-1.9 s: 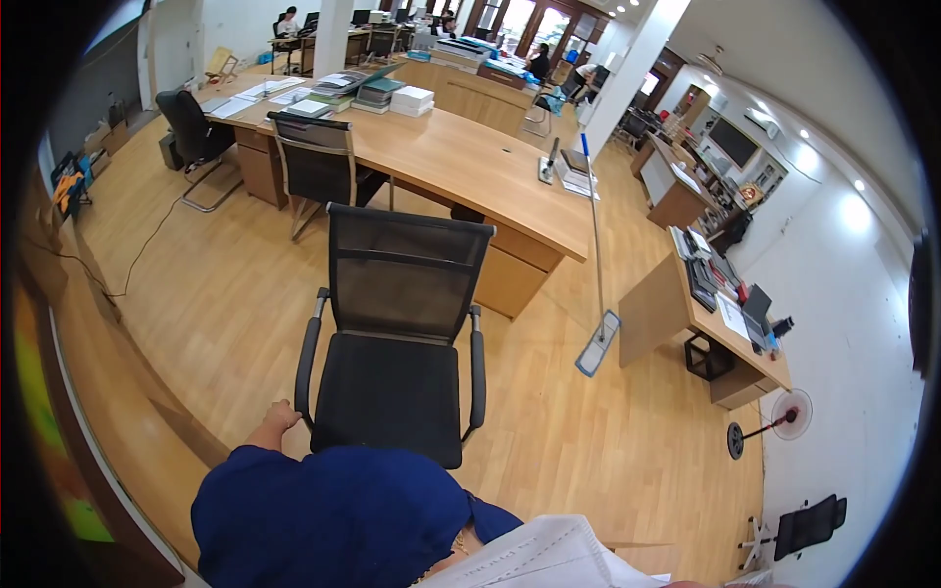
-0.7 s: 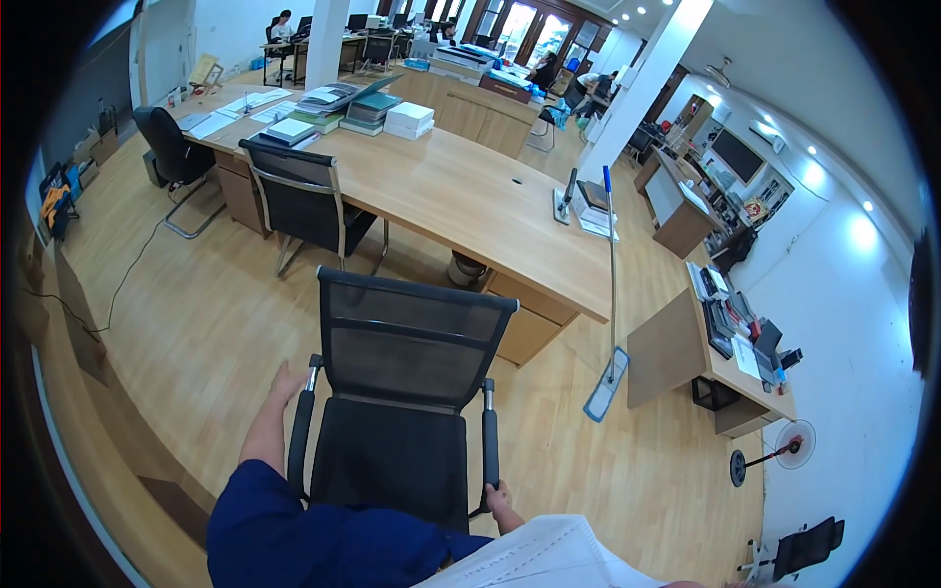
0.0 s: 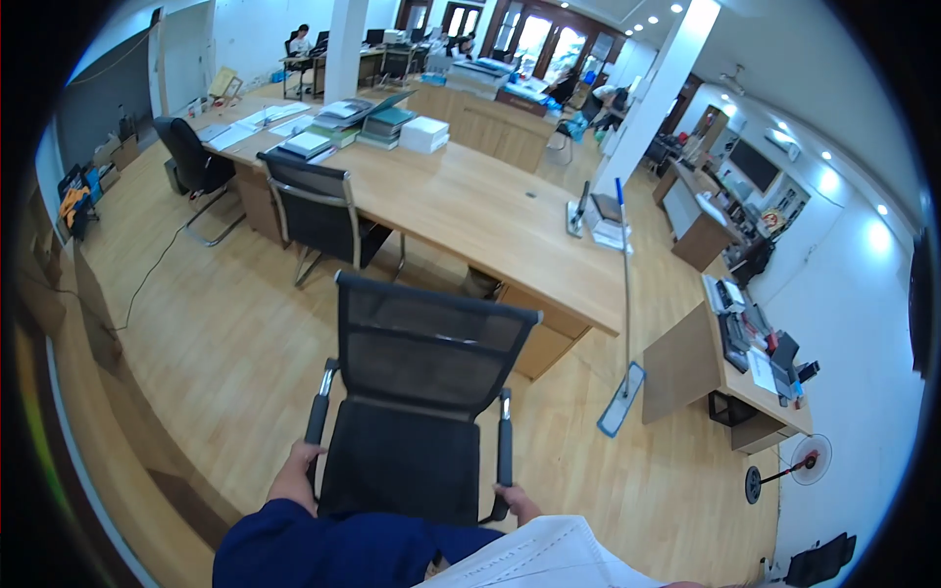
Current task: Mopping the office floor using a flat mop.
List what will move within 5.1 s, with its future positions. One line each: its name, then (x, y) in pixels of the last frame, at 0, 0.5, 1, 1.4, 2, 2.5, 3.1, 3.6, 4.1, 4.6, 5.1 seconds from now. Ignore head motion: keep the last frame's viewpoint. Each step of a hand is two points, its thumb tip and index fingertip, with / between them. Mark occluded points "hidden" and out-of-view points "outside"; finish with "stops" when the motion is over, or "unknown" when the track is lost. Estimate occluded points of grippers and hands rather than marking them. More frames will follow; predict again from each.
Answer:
black mesh-back armchair: (412, 404) (429, 380) (443, 345) (440, 316) (443, 301) (450, 306) (440, 305) (452, 287) stops
left hand: (328, 452)/(317, 447) (336, 435)/(324, 426) (349, 399)/(338, 386) (346, 353)/(338, 343) (355, 317)/(348, 312) (363, 317)/(355, 311) (352, 321)/(340, 313) (427, 287)/(423, 280) (410, 201)/(415, 192) (490, 302)/(497, 318) (410, 340)/(380, 374)
right hand: (491, 485)/(497, 485) (510, 476)/(515, 475) (508, 449)/(515, 449) (495, 418)/(501, 423) (489, 388)/(499, 397) (489, 388)/(499, 400) (477, 388)/(492, 397) (509, 335)/(509, 336) (605, 377)/(609, 361) (674, 516)/(671, 505) outside

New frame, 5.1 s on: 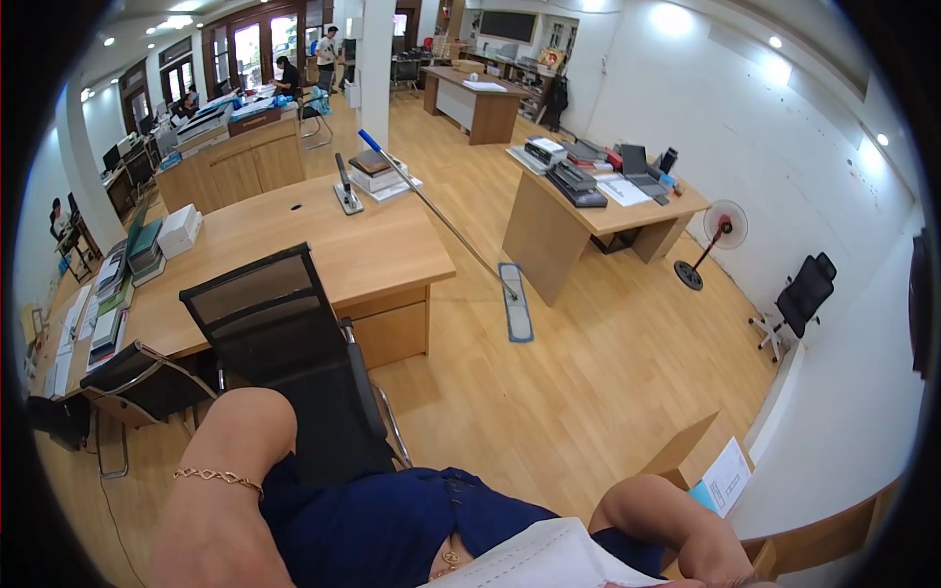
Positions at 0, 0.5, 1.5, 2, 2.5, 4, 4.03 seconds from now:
left hand: outside outside (406, 306)/(449, 280) (462, 190)/(462, 198) (537, 228)/(538, 195) (528, 232)/(513, 241) (520, 235)/(506, 242)
right hand: outside (723, 573)/(773, 528) (668, 404)/(687, 363) (704, 338)/(704, 317) (741, 290)/(746, 298) (788, 371)/(804, 368) (789, 369)/(805, 366)

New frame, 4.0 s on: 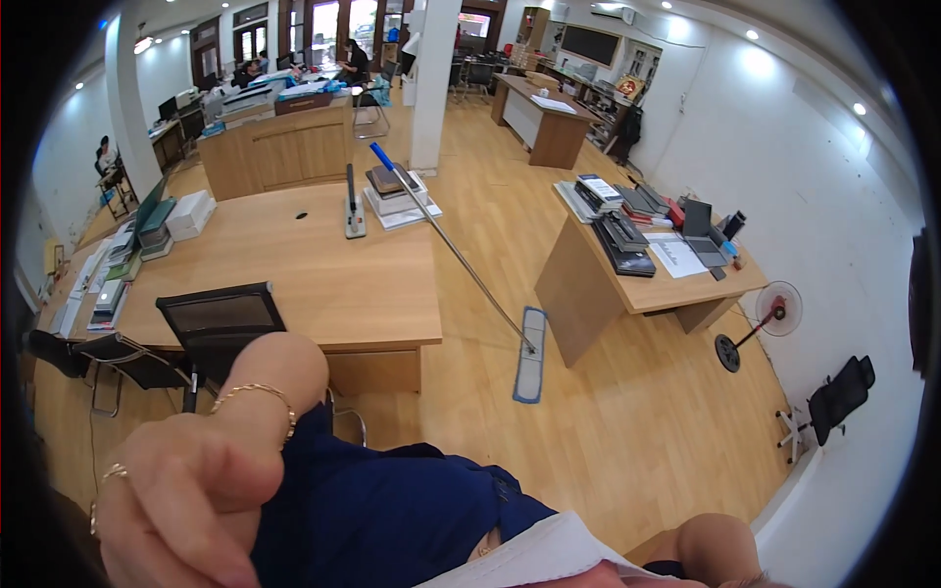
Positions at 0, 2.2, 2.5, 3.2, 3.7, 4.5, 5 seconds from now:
flat mop with blue grip: (465, 262) (465, 262) (465, 262) (465, 262) (465, 262) (465, 262) (442, 253)
left hand: outside outside (455, 539)/(440, 510) (508, 435)/(502, 431) (483, 383)/(478, 375) (382, 161)/(352, 166) (383, 155)/(362, 160)

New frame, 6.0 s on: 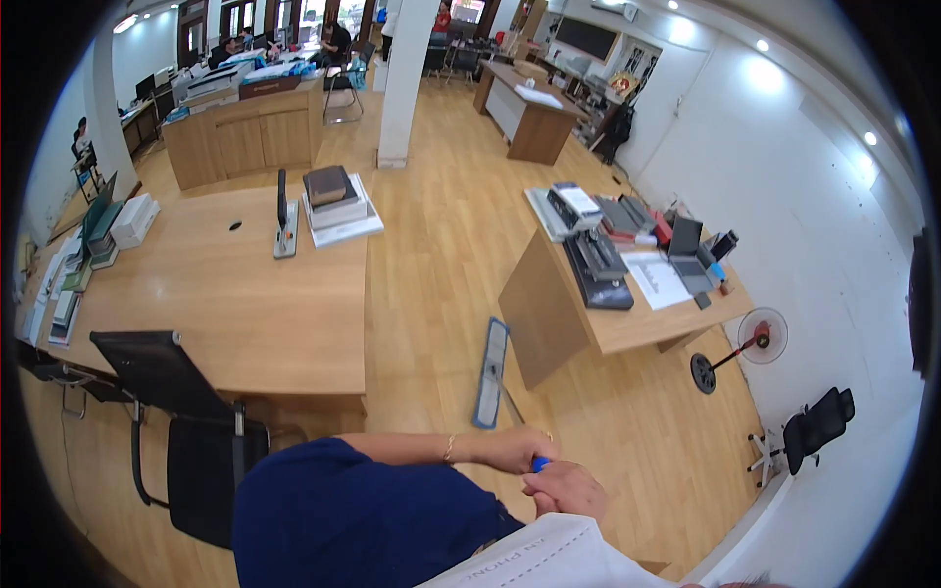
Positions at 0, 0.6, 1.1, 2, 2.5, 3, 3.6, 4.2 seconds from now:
flat mop with blue grip: (509, 400) (517, 408) (460, 370) (429, 454) (356, 487) (337, 566) (460, 522) (466, 560)
left hand: (542, 477)/(540, 465) (547, 474)/(537, 467) (492, 423)/(476, 419) (442, 568)/(451, 538) outside unknown
right hand: (519, 498)/(533, 478) (572, 522)/(578, 512) (477, 461)/(467, 453) outside (325, 512)/(337, 506) (272, 587)/(280, 586) (411, 543)/(427, 545) (404, 566)/(420, 570)

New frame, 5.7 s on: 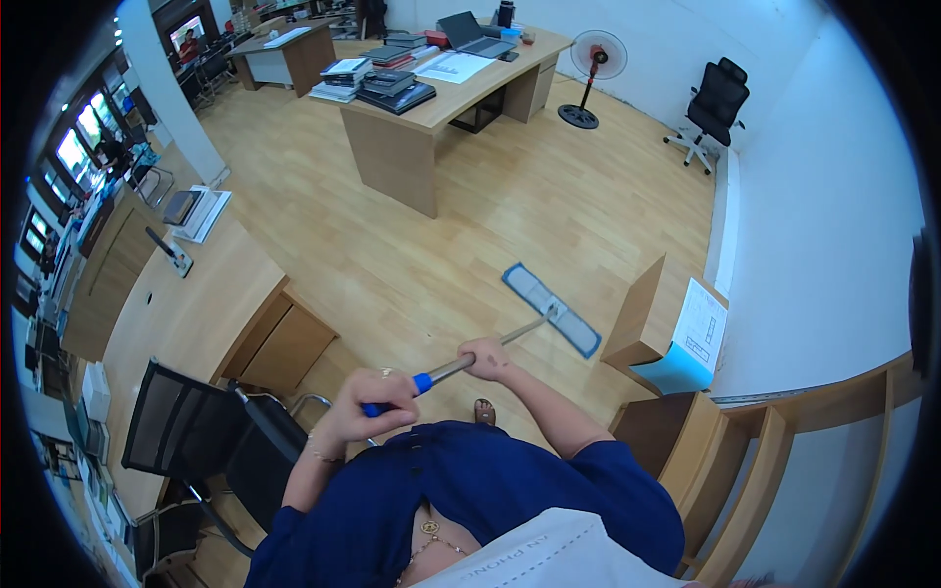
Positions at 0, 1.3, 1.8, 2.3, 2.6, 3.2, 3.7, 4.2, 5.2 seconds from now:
flat mop with blue grip: (515, 334) (504, 531) (478, 581) outside outside outside outside outside outside
left hand: (416, 420)/(407, 420) outside outside outside outside outside unknown
right hand: (460, 365)/(465, 364) (432, 526)/(439, 517) (516, 528)/(522, 522) (468, 534)/(470, 528) (387, 546)/(384, 540) (331, 580)/(334, 577) outside outside outside

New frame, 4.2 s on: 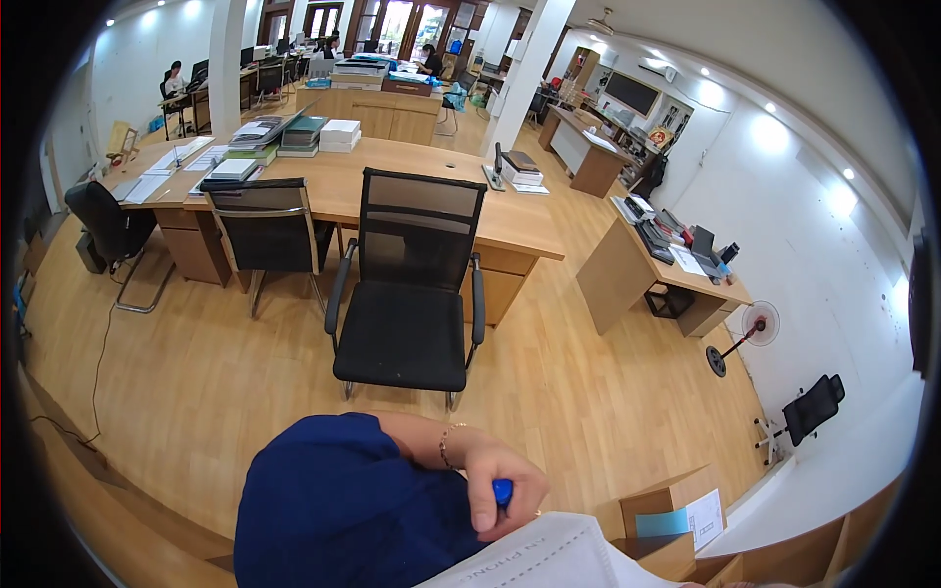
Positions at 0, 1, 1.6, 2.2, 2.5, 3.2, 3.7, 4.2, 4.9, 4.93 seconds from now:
flat mop with blue grip: (503, 491) (500, 489) (483, 522) (346, 397) (332, 411) (269, 550) outside hidden hidden hidden
left hand: (471, 536)/(472, 536) outside (337, 476)/(358, 489) (128, 313)/(162, 346) (122, 329)/(145, 354) (75, 390)/(97, 448) unknown
right hand: (496, 517)/(499, 515) (438, 481)/(442, 478) (435, 487)/(440, 484) (294, 386)/(305, 380) (288, 394)/(291, 394) (270, 494)/(277, 493) outside unknown

